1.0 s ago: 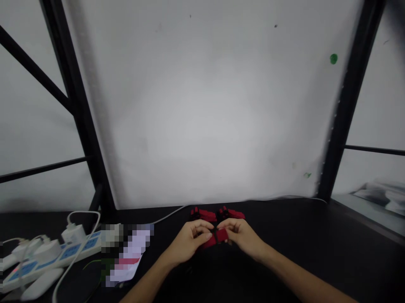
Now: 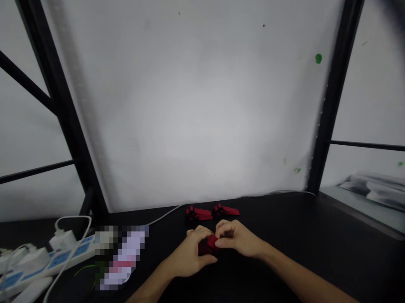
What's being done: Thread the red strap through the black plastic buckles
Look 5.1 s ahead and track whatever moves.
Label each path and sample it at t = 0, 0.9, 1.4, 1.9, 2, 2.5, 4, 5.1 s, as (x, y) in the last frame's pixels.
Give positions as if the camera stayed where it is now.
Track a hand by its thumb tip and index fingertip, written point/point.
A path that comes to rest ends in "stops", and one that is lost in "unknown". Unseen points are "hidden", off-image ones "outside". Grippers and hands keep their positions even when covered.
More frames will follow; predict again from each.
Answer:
red strap with black buckles: (211, 244) (209, 247) (215, 233) (230, 238) (232, 236) (215, 245) (213, 248) (211, 234)
left hand: (216, 263)/(217, 246) (222, 253)/(222, 239) (213, 244)/(213, 231) (183, 287)/(187, 258) (188, 284)/(192, 261) (204, 249)/(204, 235) (207, 231)/(205, 239) (209, 229)/(207, 226)
right hand: (216, 247)/(216, 246) (209, 237)/(215, 227) (223, 229)/(230, 239) (250, 229)/(253, 226) (244, 224)/(244, 221) (214, 246)/(212, 244) (219, 262)/(212, 244) (211, 247)/(210, 229)

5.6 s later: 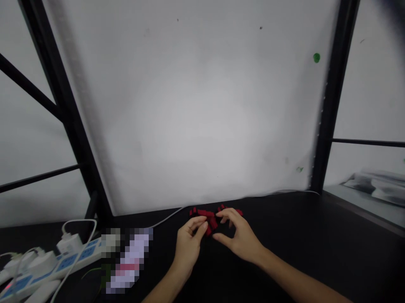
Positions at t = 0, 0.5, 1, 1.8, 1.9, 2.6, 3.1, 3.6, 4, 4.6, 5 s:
red strap with black buckles: (210, 223) (213, 229) (217, 227) (212, 237) (210, 222) (214, 230) (230, 208) hidden hidden hidden hidden
left hand: (209, 224)/(208, 219) (210, 228)/(212, 223) (216, 236)/(215, 224) (213, 227)/(219, 233) (210, 225)/(210, 220) (215, 238)/(215, 224) (221, 208)/(223, 204) (201, 220)/(200, 200) (199, 223)/(201, 206) (217, 260)/(199, 234) (218, 265)/(200, 234)
right hand: (216, 237)/(214, 220) (215, 230)/(217, 231) (223, 224)/(227, 221) (219, 235)/(220, 238) (218, 233)/(214, 227) (219, 227)/(221, 230) (228, 203)/(229, 203) (230, 216)/(224, 198) (228, 217)/(221, 206) (237, 239)/(246, 221) (236, 239)/(245, 219)

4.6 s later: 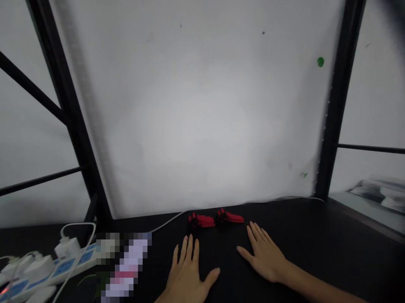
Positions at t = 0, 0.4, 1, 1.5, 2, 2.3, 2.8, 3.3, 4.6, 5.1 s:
red strap with black buckles: hidden hidden (204, 219) (210, 223) (205, 253) (211, 259) (201, 242) (225, 249) (208, 220) (207, 253)
left hand: (217, 270)/(199, 241) (218, 276)/(200, 241) (195, 224)/(196, 212) (201, 228)/(202, 211) (211, 258)/(212, 241) (206, 259)/(214, 250) (203, 240)/(206, 240) (205, 251)/(210, 250) (200, 265)/(208, 268) (205, 260)/(208, 255)
right hand: (238, 248)/(247, 228) (237, 248)/(247, 227) (237, 248)/(247, 227) (238, 233)/(235, 221) (214, 246)/(215, 252) (217, 249)/(219, 256) (210, 253)/(208, 238) (212, 250)/(212, 244) (218, 214)/(221, 221) (217, 218)/(218, 206)

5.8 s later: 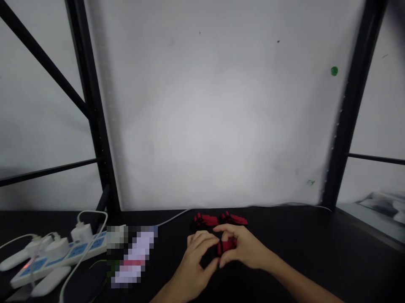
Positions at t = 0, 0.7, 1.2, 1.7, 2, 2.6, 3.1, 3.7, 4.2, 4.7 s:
red strap with black buckles: (227, 246) (223, 243) (224, 247) (224, 237) (229, 236) (226, 238) (228, 236) (226, 243) (222, 229) (227, 250)
left hand: (215, 258)/(220, 242) (212, 250)/(216, 235) (216, 254)/(220, 241) (215, 243)/(218, 236) (211, 244)/(215, 228) (208, 248)/(217, 243) (211, 248)/(217, 240) (211, 246)/(221, 242) (195, 227)/(195, 218) (215, 251)/(218, 247)
right hand: (218, 271)/(212, 233) (231, 241)/(226, 230) (224, 244)/(223, 237) (219, 250)/(217, 236) (218, 249)/(216, 237) (218, 253)/(217, 245) (218, 252)/(217, 245) (222, 253)/(219, 236) (249, 262)/(243, 246) (224, 239)/(222, 240)

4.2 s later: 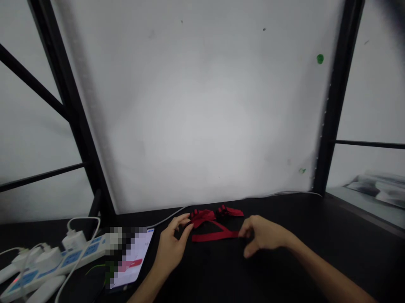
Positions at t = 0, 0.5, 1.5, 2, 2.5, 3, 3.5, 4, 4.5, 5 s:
red strap with black buckles: (217, 224) (222, 244) (218, 236) stops
red strap with black buckles: (231, 211) (231, 211) (223, 208) (213, 233) (215, 241) (217, 242) (220, 225) (213, 217) (219, 240) (228, 193)
left hand: (191, 224)/(191, 215) (211, 245)/(214, 242) (196, 245)/(202, 238) (207, 244)/(208, 227) (209, 248)/(214, 235) (207, 247)/(213, 242) (209, 245)/(210, 223) (192, 228)/(196, 228) (207, 237)/(210, 234) (207, 252)/(215, 254)
right hand: (245, 253)/(240, 237) (219, 233)/(217, 234) (223, 212)/(222, 204) (211, 247)/(210, 230) (216, 244)/(216, 233) (212, 257)/(209, 236) (213, 241)/(212, 233) (230, 213)/(231, 215) (233, 251)/(227, 239) (224, 194)/(226, 198)

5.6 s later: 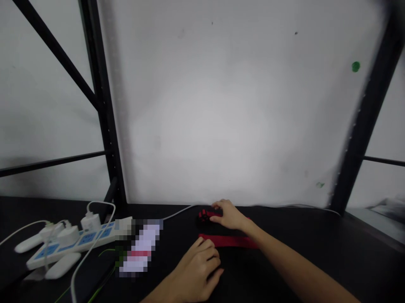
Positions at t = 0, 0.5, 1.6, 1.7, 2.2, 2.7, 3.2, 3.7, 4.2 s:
red strap with black buckles: (210, 215) (209, 219) (227, 242) (231, 243) (216, 224) (242, 242) (219, 219) (239, 250) (225, 235)
left hand: (220, 269)/(223, 272) (207, 235)/(209, 219) (218, 249)/(226, 239) (219, 250)/(228, 240) (212, 230)/(219, 228) (217, 243)/(223, 242) (199, 220)/(199, 218) (225, 249)/(230, 245) (210, 257)/(218, 263)
right hand: (212, 220)/(211, 209) (211, 226)/(209, 215) (230, 244)/(229, 231) (228, 252)/(225, 232) (222, 250)/(222, 235) (227, 248)/(227, 243) (247, 260)/(247, 244) (231, 241)/(228, 241) (224, 232)/(224, 234)

